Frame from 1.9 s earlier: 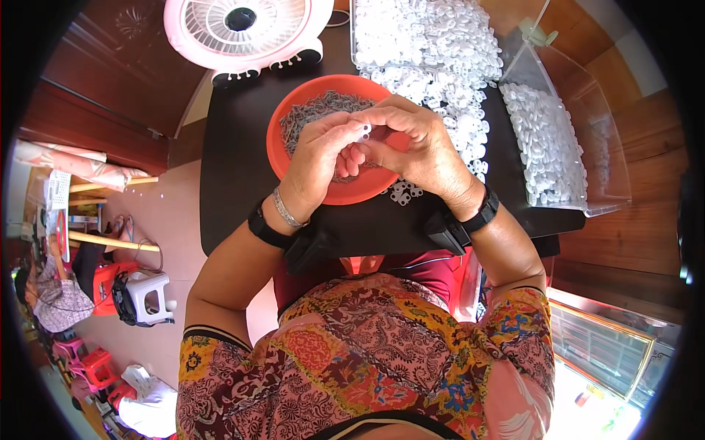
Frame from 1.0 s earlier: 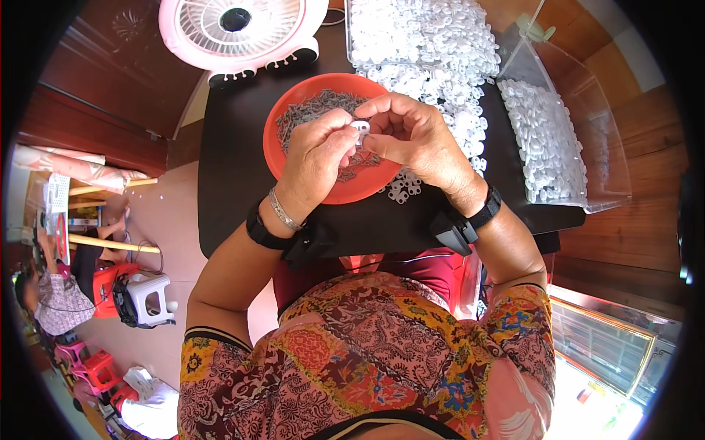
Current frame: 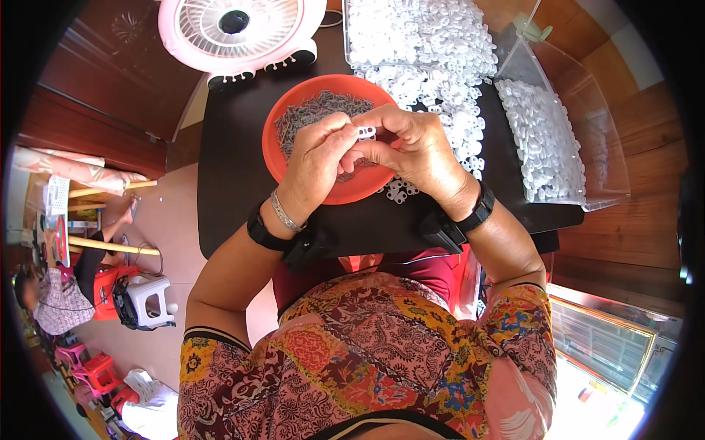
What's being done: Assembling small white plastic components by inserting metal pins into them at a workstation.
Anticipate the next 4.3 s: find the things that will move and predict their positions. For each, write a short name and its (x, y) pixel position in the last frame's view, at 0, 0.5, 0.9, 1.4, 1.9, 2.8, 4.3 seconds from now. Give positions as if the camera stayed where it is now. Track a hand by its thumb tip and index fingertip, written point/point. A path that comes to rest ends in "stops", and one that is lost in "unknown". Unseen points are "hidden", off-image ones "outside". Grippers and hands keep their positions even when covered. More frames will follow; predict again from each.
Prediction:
left hand: (353, 128)/(354, 149) (354, 127)/(354, 144) (360, 130)/(369, 146) (351, 125)/(350, 147) (357, 129)/(355, 151) (341, 124)/(343, 140) unknown
right hand: (355, 149)/(356, 130) (355, 156)/(358, 128) (353, 155)/(365, 134) (354, 152)/(361, 133) (359, 153)/(370, 139) (485, 62)/(503, 46) (411, 109)/(413, 104)

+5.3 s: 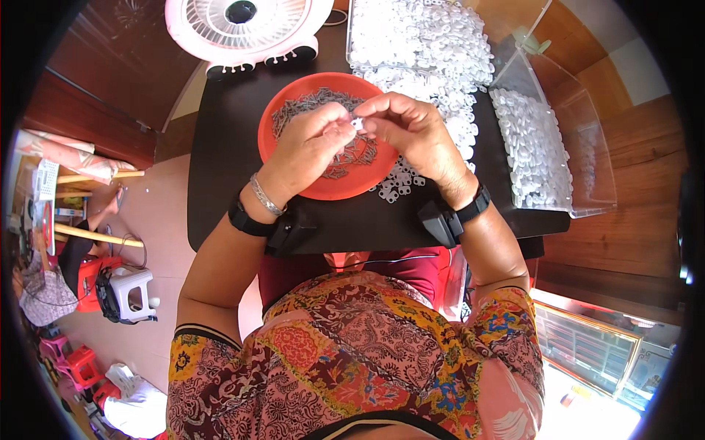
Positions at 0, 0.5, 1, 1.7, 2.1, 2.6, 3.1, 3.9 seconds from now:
white plastic two-hole plate: (357, 124) (352, 129) (344, 121) (334, 109) (331, 103) (348, 124) (352, 124) (357, 131)
right hand: (369, 125)/(360, 116) (357, 140)/(355, 129) (359, 140)/(362, 129) (352, 158)/(350, 148) (352, 149)/(354, 141) (368, 121)/(362, 111) (362, 123)/(358, 116) (361, 123)/(358, 118)

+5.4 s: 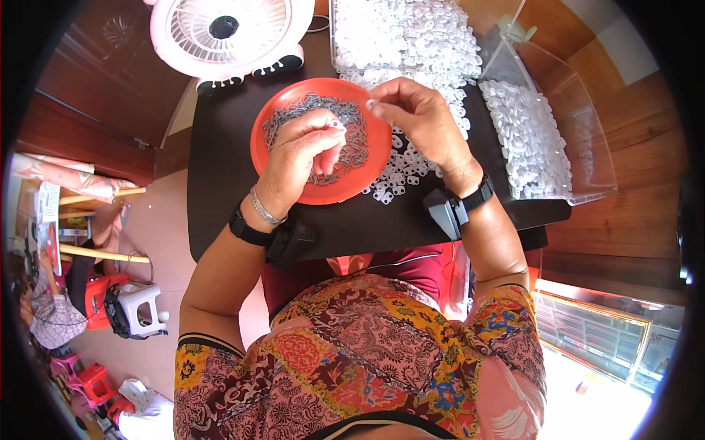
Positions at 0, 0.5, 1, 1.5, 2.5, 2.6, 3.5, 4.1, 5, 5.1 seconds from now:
white plastic oval cap: hidden (354, 115) (349, 119) (348, 118) (341, 124) (342, 125) (344, 126) (346, 134) hidden hidden
left hand: (336, 130)/(339, 145) (328, 128)/(337, 144) (329, 130)/(337, 142) (335, 135)/(335, 149) (336, 137)/(338, 149) (338, 137)/(339, 149) (337, 131)/(345, 148) (337, 128)/(347, 144) (323, 116)/(338, 124) (316, 111)/(333, 120)
right hand: (376, 109)/(370, 96) (359, 122)/(352, 107) (358, 119)/(352, 110) (359, 118)/(353, 112) (354, 129)/(350, 122) (352, 133)/(348, 123) (344, 151)/(345, 123) (343, 150)/(346, 127) (515, 58)/(533, 43) (547, 66)/(570, 59)

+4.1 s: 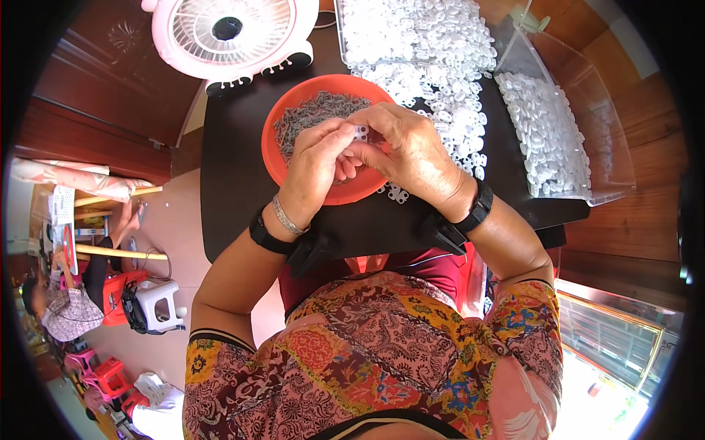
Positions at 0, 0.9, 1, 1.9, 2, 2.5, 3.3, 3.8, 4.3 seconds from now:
left hand: (350, 126)/(362, 142) (335, 115)/(352, 122) (329, 110)/(346, 118) (335, 114)/(349, 126) (338, 117)/(352, 129) (340, 118)/(343, 133) (340, 122)/(340, 139) (347, 128)/(347, 145) (352, 133)/(351, 149)
right hand: (358, 149)/(359, 125) (532, 51)/(550, 35) (565, 59)/(589, 52) (414, 93)/(415, 91) (405, 93)/(405, 92) (364, 146)/(366, 133) (361, 132)/(360, 129) (368, 113)/(359, 111) (362, 117)/(361, 131)

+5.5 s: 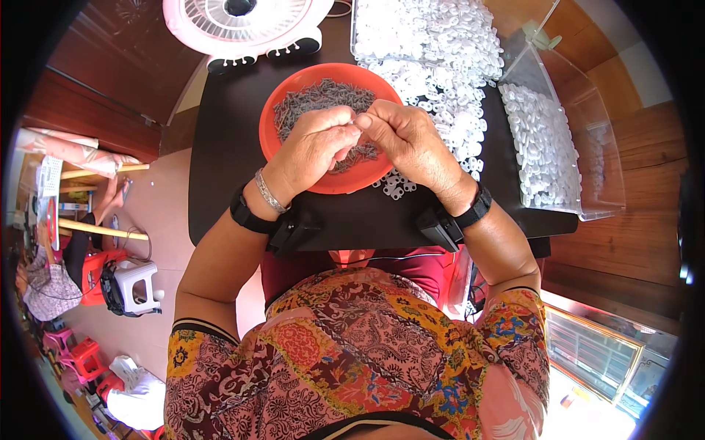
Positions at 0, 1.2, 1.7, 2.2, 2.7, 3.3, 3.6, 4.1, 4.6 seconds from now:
white plastic two-hole plate: (355, 123) (357, 123) (357, 123) (357, 130) (296, 78) (281, 74) (325, 90) (320, 88) (318, 86)
left hand: (355, 130)/(351, 142) (356, 129)/(349, 145) (356, 127)/(349, 144) (356, 133)/(346, 144) (296, 80)/(301, 91) (279, 75)/(285, 76) (320, 92)/(330, 108) (315, 88)/(326, 106) (313, 88)/(323, 102)
right hand: (360, 120)/(371, 134) (364, 121)/(375, 128) (369, 120)/(370, 123) (367, 129)/(372, 131) (410, 108)/(410, 93) (412, 96)/(413, 85) (403, 95)/(403, 87) (412, 104)/(413, 95) (404, 98)/(407, 92)

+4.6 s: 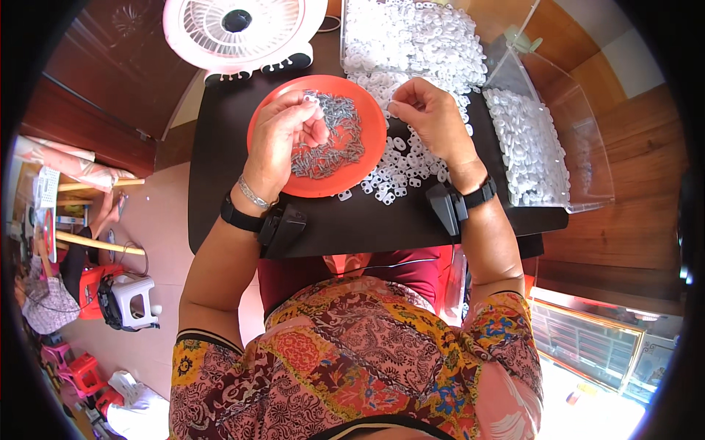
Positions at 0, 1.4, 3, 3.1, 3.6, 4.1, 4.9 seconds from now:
white plastic two-hole plate: (311, 99) (320, 107) (319, 107) (318, 107) (318, 108) (324, 110) (328, 113)
left hand: (307, 101)/(316, 114) (317, 108)/(323, 123) (316, 108)/(322, 125) (317, 109)/(321, 125) (317, 109)/(321, 126) (319, 111)/(325, 126) (326, 115)/(329, 130)
right hand: (392, 108)/(395, 103) (411, 94)/(415, 88) (409, 104)/(409, 103) (413, 103)/(414, 99) (393, 115)/(395, 106) (416, 108)/(420, 101) (416, 92)/(418, 84)

